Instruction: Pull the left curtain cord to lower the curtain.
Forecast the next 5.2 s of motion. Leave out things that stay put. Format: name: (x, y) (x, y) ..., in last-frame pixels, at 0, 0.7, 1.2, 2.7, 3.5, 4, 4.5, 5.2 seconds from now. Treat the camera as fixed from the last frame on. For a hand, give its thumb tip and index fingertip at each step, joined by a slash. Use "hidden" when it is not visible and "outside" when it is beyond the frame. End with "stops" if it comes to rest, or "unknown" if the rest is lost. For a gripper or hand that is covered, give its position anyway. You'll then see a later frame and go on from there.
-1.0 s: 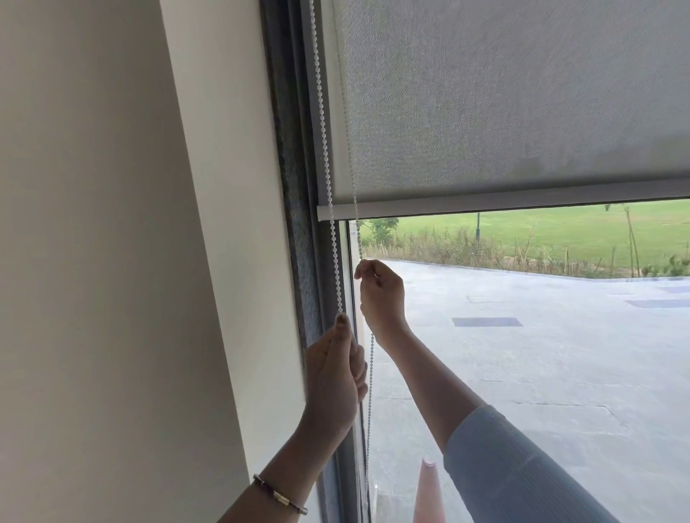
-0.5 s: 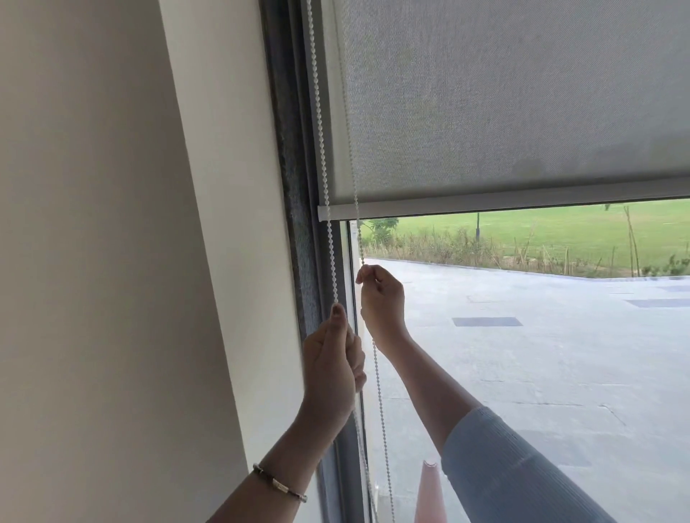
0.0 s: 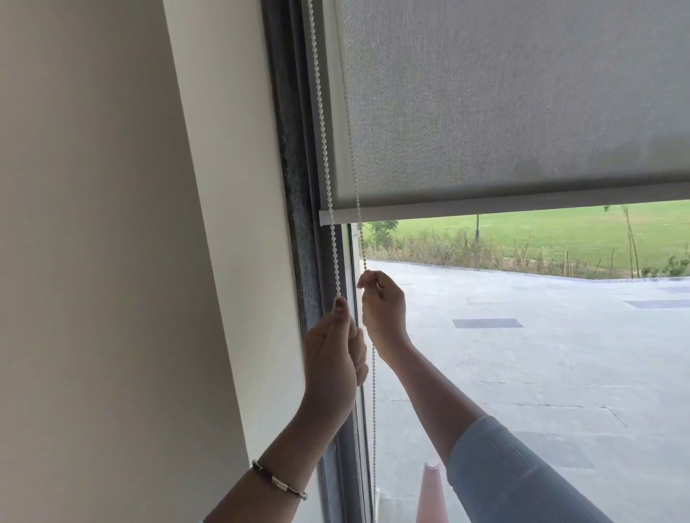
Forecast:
white beaded curtain cord: (349, 272) (327, 276) (328, 272) (384, 270) (447, 256) (392, 257) (390, 259) (395, 268)
gray roller blind: (512, 108) (531, 104) (531, 104) (578, 85) (556, 92) (566, 97) (561, 97) (575, 90)
left hand: (343, 303)/(343, 350) (331, 307)/(347, 340) (283, 316)/(296, 350) (355, 260)/(329, 248) (377, 186)/(382, 197) (388, 207)/(402, 225) (383, 211)/(396, 231) (390, 219)/(405, 246)
right hand: (371, 285)/(359, 288) (339, 302)/(357, 287) (327, 264)/(316, 274) (390, 297)/(374, 296) (453, 305)/(451, 294) (414, 326)/(410, 350) (407, 342)/(411, 377) (411, 354)/(414, 391)

